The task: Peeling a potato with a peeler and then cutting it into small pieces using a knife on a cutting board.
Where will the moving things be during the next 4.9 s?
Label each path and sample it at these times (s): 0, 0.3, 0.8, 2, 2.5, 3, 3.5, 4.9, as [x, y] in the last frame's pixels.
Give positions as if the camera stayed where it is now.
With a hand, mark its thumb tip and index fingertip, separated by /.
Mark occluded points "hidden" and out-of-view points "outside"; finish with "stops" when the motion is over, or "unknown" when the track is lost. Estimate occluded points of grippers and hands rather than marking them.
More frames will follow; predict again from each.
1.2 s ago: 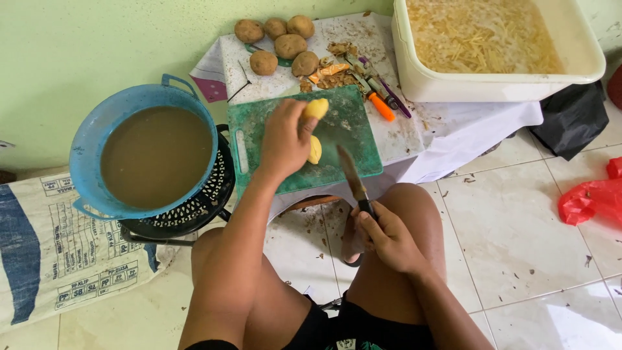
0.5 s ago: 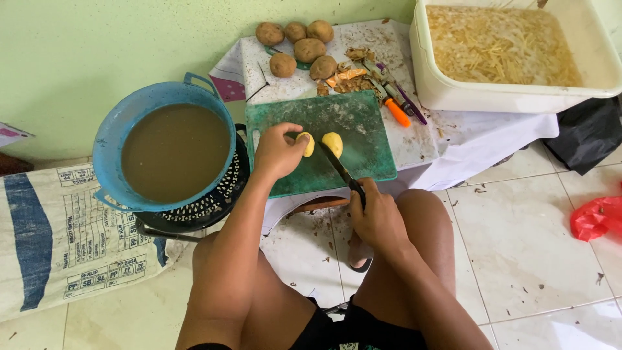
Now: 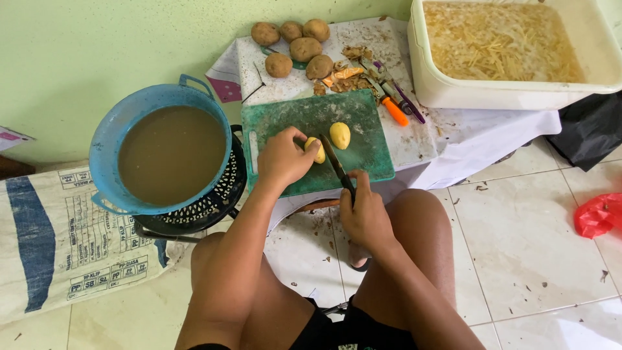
black-handled kitchen knife: [338, 169] [337, 167] [326, 164] [323, 161] [322, 159] [327, 170] [321, 159] [325, 164]
left hand: [318, 145]/[307, 143] [306, 150]/[305, 148] [311, 148]/[310, 149] [312, 150]/[307, 157] [313, 149]/[309, 162] stops
right hand: [348, 192]/[349, 178] [348, 189]/[347, 179] [336, 193]/[338, 180] [331, 196]/[339, 193] [329, 190]/[337, 193] [337, 204]/[343, 209] [330, 190]/[338, 191] [331, 188]/[339, 192]

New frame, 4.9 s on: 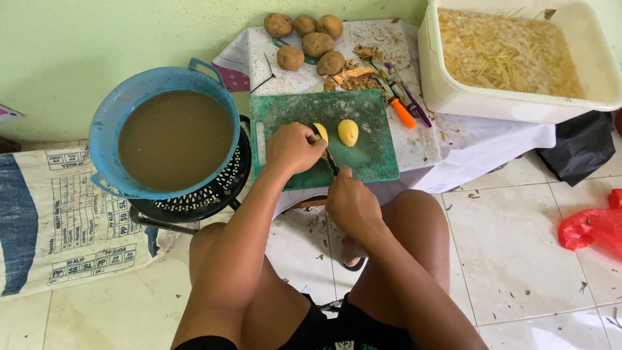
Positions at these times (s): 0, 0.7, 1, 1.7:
black-handled kitchen knife: [330, 160] [346, 171] [356, 160] [355, 147]
peeled yellow potato: [348, 132] [348, 132] [355, 128] [367, 121]
yellow potato slice: hidden [332, 141] [339, 131] [344, 112]
left hand: [322, 142]/[315, 158] [320, 143]/[313, 158] [319, 142]/[314, 156] [311, 136]/[311, 138]
right hand: [335, 185]/[343, 189] [359, 203]/[364, 211] [369, 186]/[378, 194] [363, 170]/[362, 160]

